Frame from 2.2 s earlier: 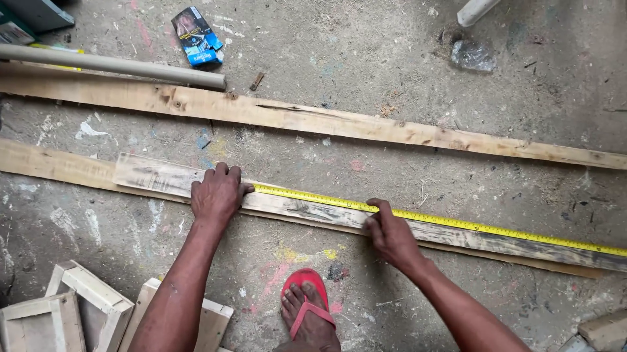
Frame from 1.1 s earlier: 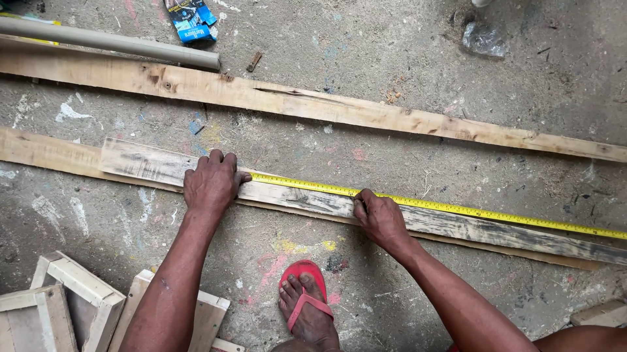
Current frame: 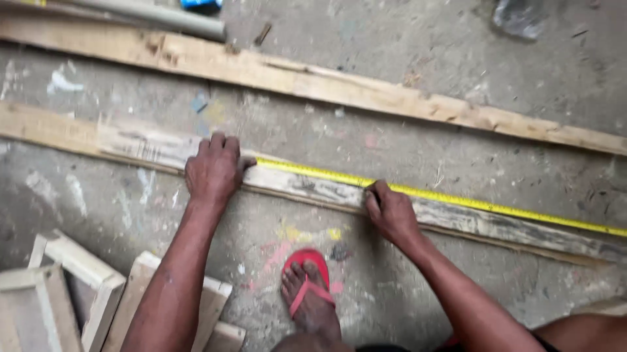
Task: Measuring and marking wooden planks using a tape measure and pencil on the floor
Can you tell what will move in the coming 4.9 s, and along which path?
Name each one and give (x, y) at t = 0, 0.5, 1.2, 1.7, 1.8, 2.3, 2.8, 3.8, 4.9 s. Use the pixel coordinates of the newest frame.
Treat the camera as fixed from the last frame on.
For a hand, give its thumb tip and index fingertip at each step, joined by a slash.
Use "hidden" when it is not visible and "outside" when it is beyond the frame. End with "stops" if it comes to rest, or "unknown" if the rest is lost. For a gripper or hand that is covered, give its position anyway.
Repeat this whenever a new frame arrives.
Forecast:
yellow tape measure: (321, 173) (316, 174) (320, 173) (305, 174) (305, 172) (307, 172) (242, 155) (189, 142) (174, 143)
small thin pencil: (366, 191) (362, 190) (384, 169) (350, 174) (351, 167) (354, 166) (358, 167) (224, 148) (215, 145)
left hand: (249, 163)/(234, 156) (246, 159)/(230, 155) (247, 163)/(232, 154) (253, 164)/(239, 153) (250, 164)/(235, 153) (250, 160)/(236, 148) (140, 135)/(121, 131) (146, 132)/(130, 127) (124, 144)/(131, 129)
right hand: (367, 196)/(370, 197) (364, 195)/(365, 196) (386, 183)/(378, 161) (349, 206)/(340, 178) (350, 195)/(343, 171) (352, 185)/(355, 181) (351, 185)/(362, 182) (223, 155)/(224, 147) (217, 153)/(223, 151)

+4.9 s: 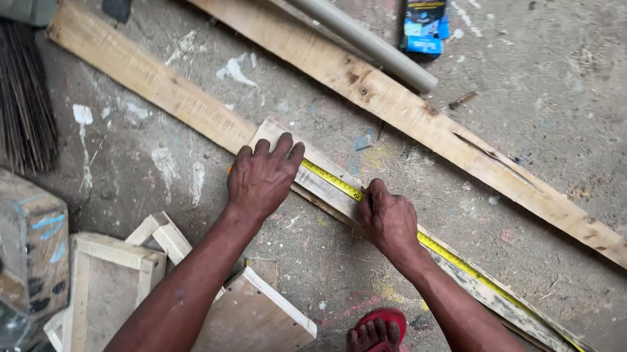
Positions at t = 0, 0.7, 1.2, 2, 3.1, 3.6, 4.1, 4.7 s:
yellow tape measure: (328, 177) (326, 203) (335, 218) (397, 344) outside hidden hidden hidden
pale plank with black stains: (514, 313) (514, 313) (514, 313) (514, 313) (558, 340) (576, 345) outside outside
smooth tan wooden plank: (377, 244) (377, 244) (377, 244) (377, 244) (377, 244) (377, 244) (412, 185) (426, 194)
small thin pencil: (363, 192) (368, 190) (491, 267) outside hidden hidden hidden hidden
left hand: (282, 163)/(293, 150) (271, 193)/(290, 176) (270, 193)/(291, 176) (370, 347)/(364, 340) outside unknown
right hand: (363, 201)/(370, 201) (364, 198)/(372, 200) (383, 240)/(389, 238) outside outside outside outside outside

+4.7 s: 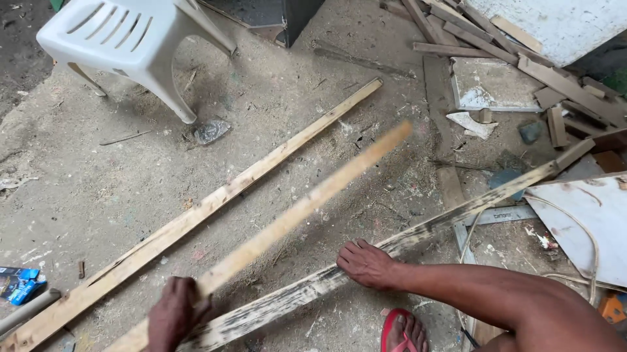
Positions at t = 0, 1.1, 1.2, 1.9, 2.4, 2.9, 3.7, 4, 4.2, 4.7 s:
pale plank with black stains: (338, 276) (260, 287) (259, 288) (247, 268) (245, 263) (251, 281) (215, 298) (201, 293) (205, 292) (214, 296)
smooth tan wooden plank: (191, 296) (199, 287) (195, 286) (196, 282) (195, 277) (199, 283) (204, 280) (201, 311) (200, 312) (211, 311)
small thin pencil: hidden hidden hidden (262, 233) hidden hidden hidden hidden (289, 222) (337, 203)
left hand: (207, 298)/(190, 286) (232, 266)/(240, 240) (241, 267)/(236, 241) (212, 317)/(203, 285) (215, 299)/(198, 275) (214, 284)/(197, 275) (202, 283)/(203, 272) (202, 311)/(202, 300) (205, 316)/(192, 298) (214, 320)/(203, 298)
right hand: (351, 266)/(345, 259) (276, 274)/(273, 267) (274, 276)/(273, 271) (272, 247)/(266, 240) (278, 245)/(270, 239) (279, 270)/(267, 260) (245, 320)/(250, 316) (298, 240)/(283, 216) (293, 239)/(287, 221) (296, 243)/(291, 237)

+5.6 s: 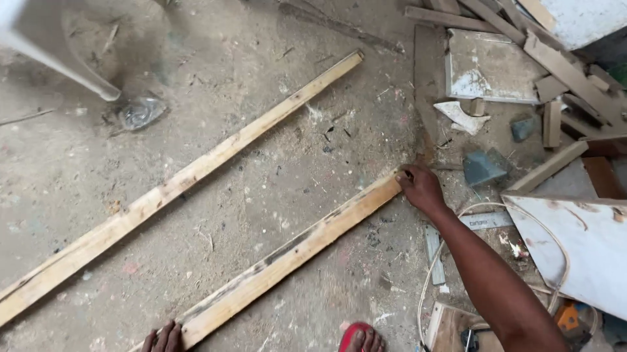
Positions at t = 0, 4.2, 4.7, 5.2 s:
pale plank with black stains: (186, 318) (184, 344) stops
smooth tan wooden plank: (186, 334) outside stops
small thin pencil: (403, 174) (390, 203) (400, 197) (316, 278)
left hand: (182, 324)/(180, 315) outside/(180, 344) outside/(187, 330) outside/(193, 331)
right hand: (401, 179)/(402, 169) (395, 207)/(394, 203) (419, 208)/(417, 215) (320, 277)/(316, 270)

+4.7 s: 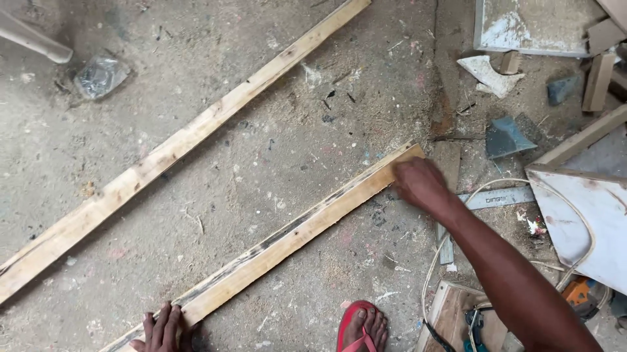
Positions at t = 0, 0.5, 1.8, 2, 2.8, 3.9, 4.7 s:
small thin pencil: (394, 167) (302, 265) (274, 255) (276, 253) (192, 311) outside (149, 346)
left hand: (193, 327)/(177, 309) (197, 340)/(181, 313) (200, 338)/(184, 315) (201, 337)/(186, 314) (201, 338)/(180, 321) outside outside
right hand: (414, 179)/(412, 188) (307, 264)/(302, 256) (279, 257)/(281, 259) (280, 257)/(282, 258) (198, 317)/(204, 312) outside outside/(157, 351)

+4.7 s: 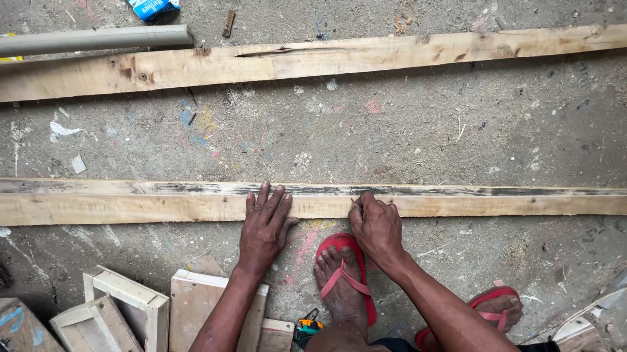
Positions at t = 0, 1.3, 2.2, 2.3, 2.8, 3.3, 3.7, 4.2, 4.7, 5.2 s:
pale plank with black stains: (282, 190) (282, 190) (299, 164) (332, 151) (426, 153) (451, 150) (484, 149) (519, 152) stops
smooth tan wooden plank: (282, 207) (282, 207) (301, 177) (333, 166) (424, 169) (452, 169) (481, 166) (504, 165) (505, 164) (532, 172)
small thin pencil: (354, 201) (390, 188) hidden hidden hidden hidden hidden hidden hidden (417, 169)
left hand: (298, 218)/(291, 196) (294, 218)/(288, 195) (319, 205)/(307, 183) (355, 199)/(344, 174) (453, 188)/(455, 161) (398, 188)/(397, 168) (378, 184)/(379, 154) (379, 183)/(387, 148) (361, 192)/(353, 154) (360, 194)/(349, 158)
right hand: (355, 208)/(358, 211) (393, 203)/(388, 192) (427, 185)/(426, 180) (481, 182)/(472, 183) (594, 179)/(596, 167) outside outside outside outside (423, 176)/(420, 170)

